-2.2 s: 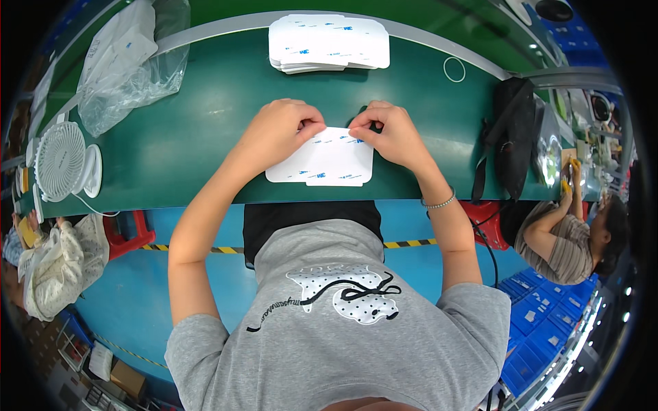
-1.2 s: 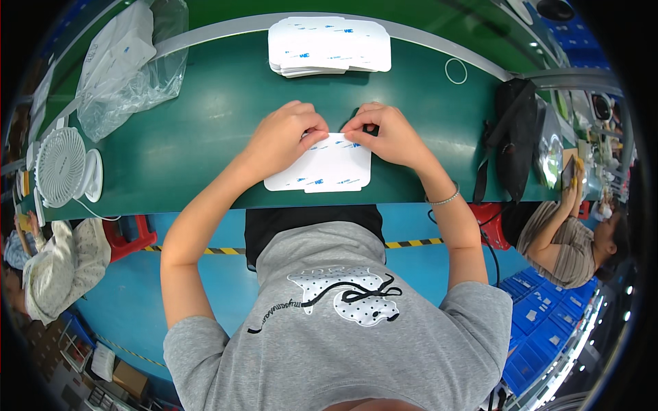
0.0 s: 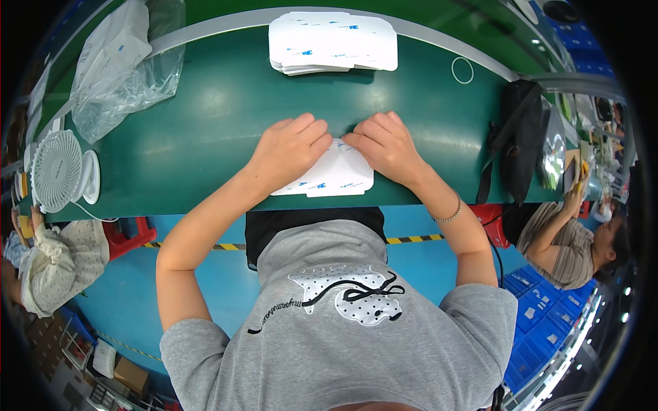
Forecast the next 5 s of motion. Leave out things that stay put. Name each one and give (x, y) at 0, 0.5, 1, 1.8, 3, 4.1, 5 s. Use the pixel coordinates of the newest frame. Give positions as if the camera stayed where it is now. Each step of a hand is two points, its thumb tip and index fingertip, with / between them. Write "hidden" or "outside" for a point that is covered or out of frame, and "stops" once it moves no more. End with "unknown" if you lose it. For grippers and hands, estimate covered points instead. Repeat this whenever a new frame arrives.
left hand: (317, 146)/(325, 140) (318, 146)/(327, 138) (317, 148)/(327, 142) (315, 154)/(325, 144) (315, 155)/(310, 144) (314, 155)/(318, 139) (331, 143)/(328, 137)
right hand: (355, 146)/(349, 139) (355, 144)/(348, 139) (350, 158)/(348, 143) (356, 162)/(360, 140) (338, 151)/(338, 142) (356, 157)/(360, 140) (351, 152)/(352, 134)

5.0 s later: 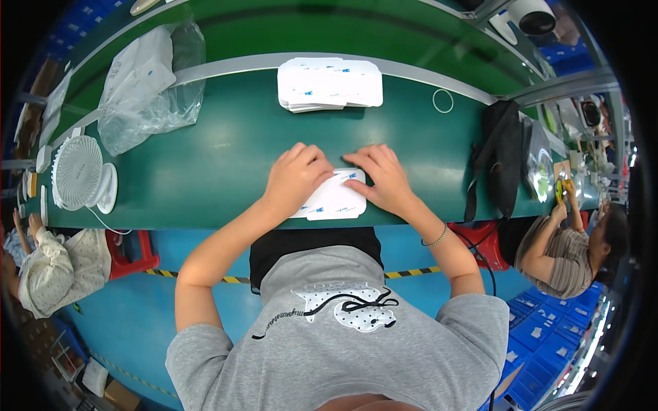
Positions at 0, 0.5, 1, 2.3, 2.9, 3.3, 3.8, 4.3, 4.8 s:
bunch of white adhesive sheets with blue print: (327, 195) (327, 199) (324, 200) (340, 155) (341, 163) (341, 160) (322, 160) (237, 122) (232, 115)
left hand: (330, 174)/(327, 169) (331, 172)/(328, 167) (322, 175)/(317, 166) (311, 136)/(310, 139) (315, 151)/(322, 144) (318, 152)/(318, 147) (294, 135)/(293, 132) (221, 99)/(218, 99) (225, 86)/(216, 82)
right hand: (348, 183)/(349, 166) (340, 183)/(343, 169) (341, 182)/(344, 169) (344, 155)/(338, 135) (347, 157)/(339, 144) (345, 161)/(335, 150) (330, 159)/(324, 146) (343, 135)/(335, 127) (354, 125)/(349, 115)

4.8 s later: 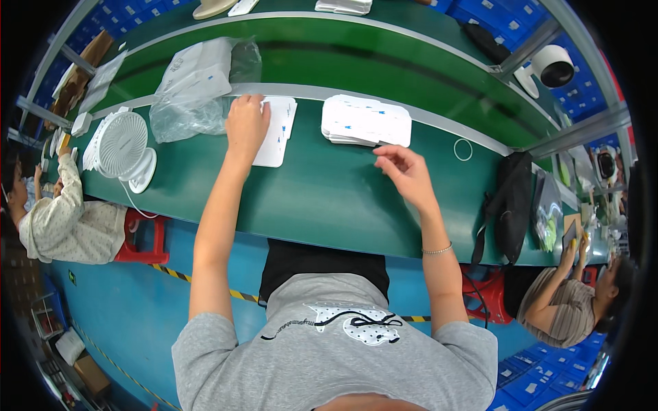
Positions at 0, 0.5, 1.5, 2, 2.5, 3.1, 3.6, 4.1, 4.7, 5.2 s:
bunch of white adhesive sheets with blue print: hidden (372, 118) (370, 117) (373, 115) (371, 158) (371, 119) (368, 116) (368, 115) (362, 153) (359, 178)
left hand: (269, 106)/(262, 101) (351, 144)/(363, 91) (351, 142)/(362, 89) (355, 137)/(364, 87) (357, 185)/(374, 130) (352, 144)/(363, 93) (351, 140)/(360, 91) (350, 136)/(360, 91) (336, 159)/(330, 122) (326, 176)/(334, 155)
right hand: (378, 160)/(375, 151) (384, 147)/(385, 94) (384, 144)/(384, 92) (385, 142)/(387, 89) (388, 174)/(386, 135) (383, 140)/(382, 92) (379, 137)/(379, 93) unknown

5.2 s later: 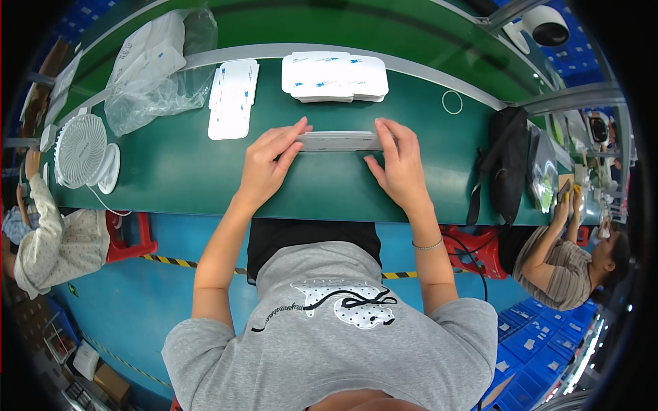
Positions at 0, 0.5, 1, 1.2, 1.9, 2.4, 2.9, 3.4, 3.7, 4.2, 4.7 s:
bunch of white adhesive sheets with blue print: (338, 141) (339, 143) (339, 150) (339, 157) (346, 176) (346, 178) (345, 180) (345, 181) (344, 181) (343, 186) (342, 189)
left hand: (301, 141)/(307, 118) (302, 141)/(309, 121) (308, 154)/(314, 129) (316, 147)/(317, 129) (322, 146)/(319, 145) (319, 152)/(318, 148) (320, 153)/(319, 149) (322, 153)/(323, 150) (320, 154)/(322, 150) (318, 164)/(319, 160) (316, 171)/(322, 165)
right hand: (370, 159)/(375, 120) (372, 156)/(371, 121) (370, 145)/(372, 143) (367, 149)/(371, 144) (354, 153)/(355, 151) (350, 154)/(350, 151) (351, 155)/(348, 152) (351, 156)/(348, 153) (348, 155)/(348, 155) (351, 166)/(349, 161) (356, 176)/(351, 167)

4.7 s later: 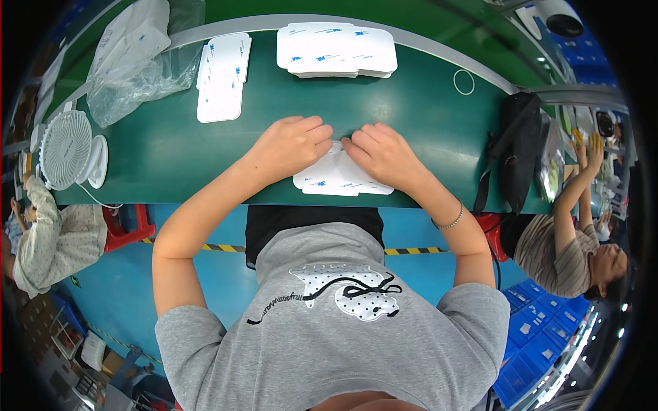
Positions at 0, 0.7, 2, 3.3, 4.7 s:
bunch of white adhesive sheets with blue print: (341, 169) (341, 168) (340, 169) (339, 164) (348, 130)
left hand: (314, 149)/(320, 143) (311, 146)/(320, 138) (306, 151)/(316, 145) (320, 147)/(323, 127) (315, 127)/(318, 113)
right hand: (357, 154)/(351, 146) (354, 154)/(348, 143) (359, 151)/(347, 144) (351, 147)/(353, 136) (379, 133)/(383, 127)

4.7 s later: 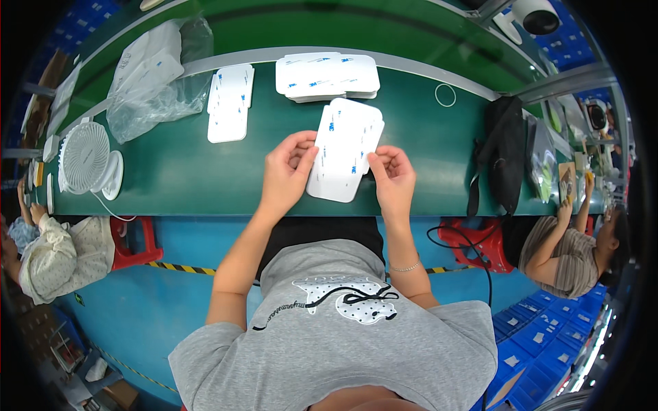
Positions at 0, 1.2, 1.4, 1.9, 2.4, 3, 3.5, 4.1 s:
bunch of white adhesive sheets with blue print: (343, 150) (328, 176) (326, 177) (325, 178) (326, 179) (328, 187) stops
left hand: (314, 148)/(316, 136) (326, 155)/(326, 149) (327, 155)/(326, 150) (324, 155)/(326, 151) (326, 153)/(325, 150) (325, 163)/(325, 160) (324, 170)/(322, 168) (323, 170)/(327, 164)
right hand: (372, 151)/(376, 146) (352, 152)/(349, 148) (352, 152)/(349, 149) (350, 154)/(348, 151) (350, 154)/(348, 151) (352, 161)/(352, 159) (360, 170)/(352, 162) (363, 167)/(357, 162)

